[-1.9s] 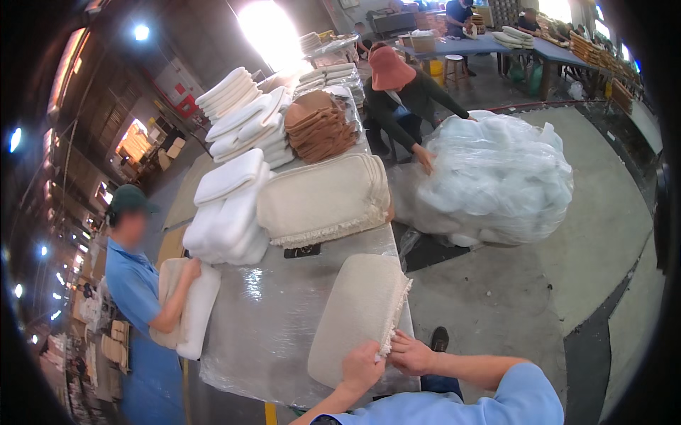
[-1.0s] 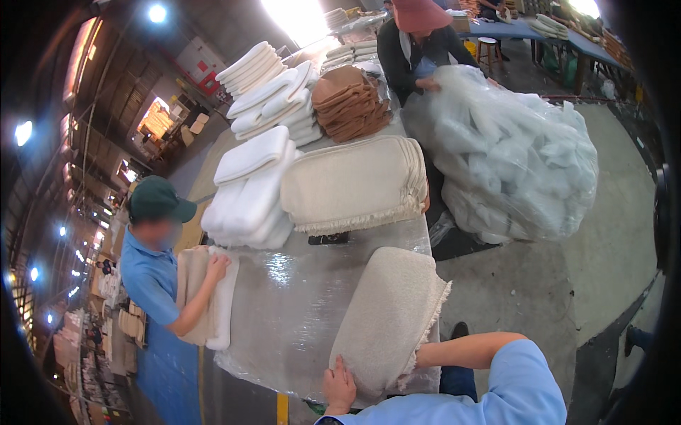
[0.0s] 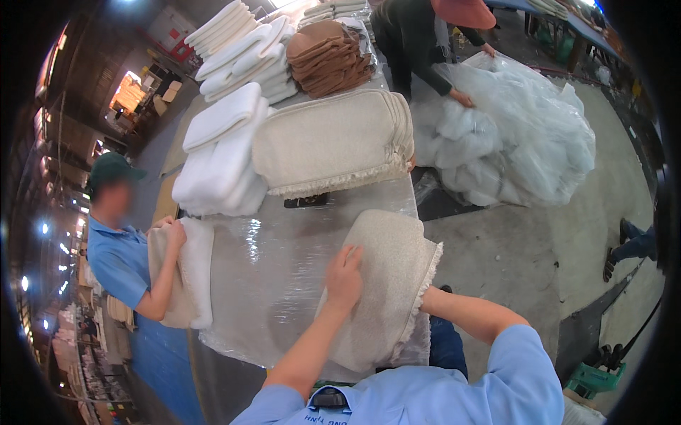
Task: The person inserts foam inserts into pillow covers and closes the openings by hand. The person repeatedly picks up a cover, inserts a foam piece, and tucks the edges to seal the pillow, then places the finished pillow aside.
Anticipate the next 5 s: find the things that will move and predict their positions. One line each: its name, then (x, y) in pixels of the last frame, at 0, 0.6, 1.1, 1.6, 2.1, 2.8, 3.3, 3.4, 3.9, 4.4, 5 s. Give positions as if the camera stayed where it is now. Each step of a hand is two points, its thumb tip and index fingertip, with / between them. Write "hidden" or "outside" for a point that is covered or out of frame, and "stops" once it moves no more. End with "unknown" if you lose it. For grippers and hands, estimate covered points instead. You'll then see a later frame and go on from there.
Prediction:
stuffed beige pillow: (383, 287) (367, 283) (370, 298) (374, 286) (362, 314) (374, 377) (392, 369) (392, 369) (388, 387) (403, 375) (398, 385)
small white batting scrap: hidden (349, 325) (346, 371) (349, 370) hidden hidden (311, 392) hidden hidden hidden hidden
left hand: (356, 266)/(360, 247) (382, 319)/(387, 299) (328, 343)/(338, 343) (337, 340)/(338, 333) (320, 371)/(302, 353) (326, 409)/(312, 392) (314, 397)/(306, 394) (316, 390)/(303, 386) (340, 391)/(338, 385) (320, 373)/(321, 377) (337, 368)/(334, 371)
right hand: (380, 297)/(376, 288) (385, 270)/(377, 251) (361, 289)/(353, 257) (356, 371)/(343, 351) (433, 214)/(411, 230) (389, 363)/(382, 343) (451, 315)/(449, 304) (467, 317)/(464, 307) (396, 419)/(390, 396) (429, 333)/(435, 326) (421, 329)/(426, 328)

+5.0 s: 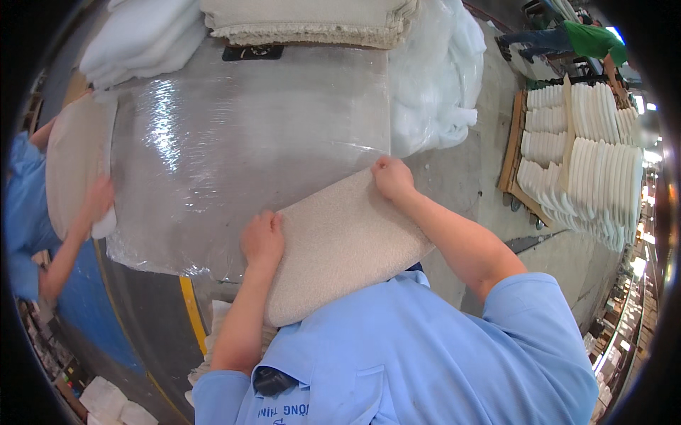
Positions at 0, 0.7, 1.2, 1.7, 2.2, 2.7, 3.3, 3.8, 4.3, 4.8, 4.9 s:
stuffed beige pillow: (338, 242) (337, 252) (327, 249) (310, 206) (323, 209) (323, 210) (317, 214) (329, 205) (336, 227) (323, 267) (326, 297)
left hand: (280, 215)/(274, 222) (263, 305)/(270, 292) (232, 301)/(257, 283) (224, 257)/(227, 242) (258, 255)/(253, 246) (288, 234)/(265, 214) (315, 242)/(296, 217) (273, 261)/(249, 245) (292, 277)/(272, 268) (325, 345)/(303, 329) (341, 361)/(321, 348)
right hand: (374, 166)/(376, 169) (423, 218)/(406, 223) (437, 208)/(404, 221) (411, 173)/(398, 167) (294, 240)/(294, 200) (333, 218)/(330, 190) (334, 250)/(320, 225) (429, 141)/(412, 134) (426, 162)/(408, 156) (372, 186)/(358, 160) (350, 222)/(335, 205)

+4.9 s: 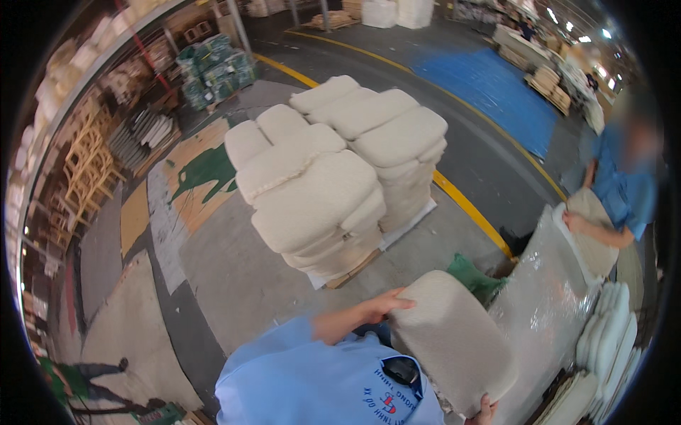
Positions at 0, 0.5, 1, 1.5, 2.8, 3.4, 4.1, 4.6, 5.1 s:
stuffed beige pillow: (454, 340) (378, 229) (254, 112) (277, 122) hidden hidden hidden hidden hidden
empty beige pillow cover: (570, 399) (570, 399) (570, 399) (570, 399) (570, 399) outside outside outside (531, 378)
left hand: (417, 303)/(421, 290) (306, 231)/(310, 225) (229, 128)/(226, 132) (280, 143)/(267, 138) (471, 409)/(473, 409) (519, 386)/(519, 385) (539, 424)/(542, 417) (559, 414)/(562, 418) (591, 352)/(597, 345)
right hand: (484, 395)/(485, 389) (485, 226)/(467, 221) (462, 250)/(451, 254) (432, 283)/(426, 291) outside outside unknown

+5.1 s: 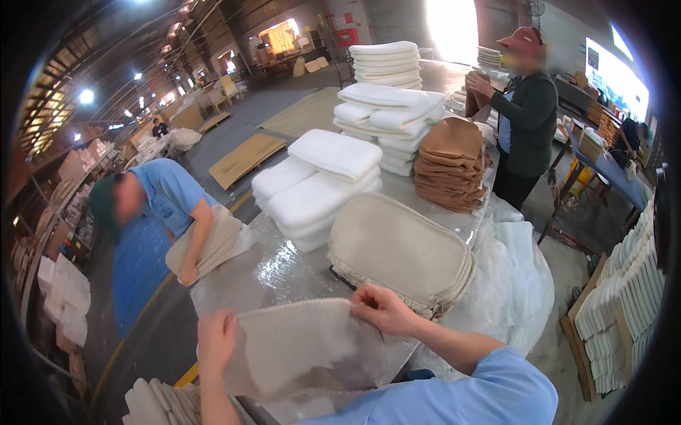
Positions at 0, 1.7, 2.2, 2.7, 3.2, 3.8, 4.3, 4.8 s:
empty beige pillow cover: (306, 348) (309, 327) stops
white foam insert: (334, 153) (334, 144) (342, 193) (355, 350) (320, 391) (325, 383) (310, 394) (310, 408)
left hand: (233, 327)/(228, 315) (360, 343)/(341, 330) (352, 339)/(335, 326) (281, 316)/(300, 314) (247, 393)/(262, 389) (257, 382)/(266, 383) (230, 395)/(239, 389) (316, 424)/(308, 403)
right hand: (355, 313)/(355, 307) (345, 141)/(350, 142) (403, 199)/(407, 182) (427, 373)/(435, 333) (373, 370)/(360, 347) (385, 347)/(385, 346) (402, 361)/(387, 370) (392, 377)/(386, 382)

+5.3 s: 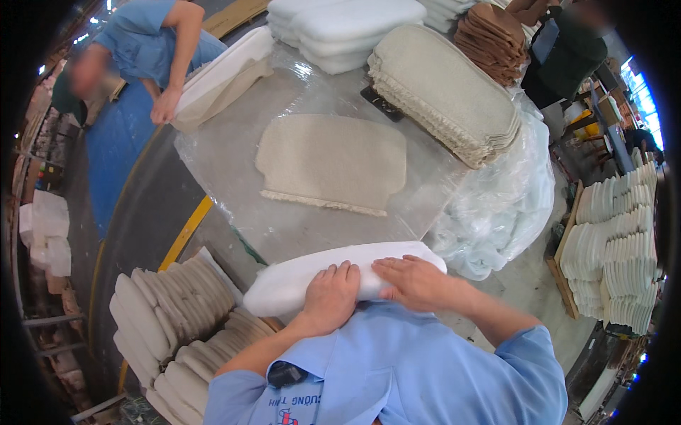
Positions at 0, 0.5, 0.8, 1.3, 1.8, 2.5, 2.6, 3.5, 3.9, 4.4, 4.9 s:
white foam insert: (345, 276) (342, 276) (347, 274) (344, 275) (327, 269) (332, 270) (338, 271) (333, 269) (342, 271) (349, 278) (316, 274)
left hand: (351, 293)/(352, 272) (344, 292)/(348, 269) (343, 292)/(347, 271) (337, 298)/(344, 274) (319, 291)/(329, 276) (403, 285)/(422, 276) (408, 288)/(419, 283) (402, 284)/(400, 283) (348, 244)/(348, 244) (381, 235)/(381, 219) (330, 288)/(332, 268)
right hand: (381, 294)/(378, 268) (399, 244)/(402, 238) (433, 223)/(430, 229) (426, 242)/(415, 254) (404, 260)/(401, 249) (411, 271)/(414, 267) (412, 275)/(412, 272) (403, 280)/(420, 266) (399, 277)/(419, 259) (387, 245)/(386, 236) (394, 261)/(392, 253)

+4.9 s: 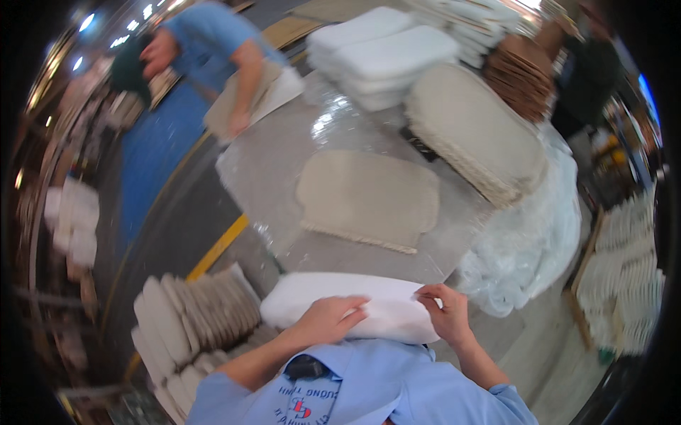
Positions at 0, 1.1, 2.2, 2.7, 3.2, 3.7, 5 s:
empty beige pillow cover: (367, 198) (367, 198) (367, 198) (367, 198) (367, 198) (367, 198) (373, 212)
white foam insert: (351, 306) (322, 288) (322, 297) (347, 288) (350, 293) (357, 315) (360, 317)
left hand: (362, 319)/(365, 300) (264, 286)/(266, 284) (294, 306)/(293, 288) (315, 298)/(324, 271) (341, 303)/(341, 279) (331, 319)/(343, 309) (337, 338)/(354, 315)
right hand: (421, 299)/(420, 292) (376, 304)/(366, 280) (368, 313)/(356, 289) (328, 275)/(332, 241) (419, 321)/(427, 282) (420, 307)/(423, 280) (400, 180)/(402, 182)

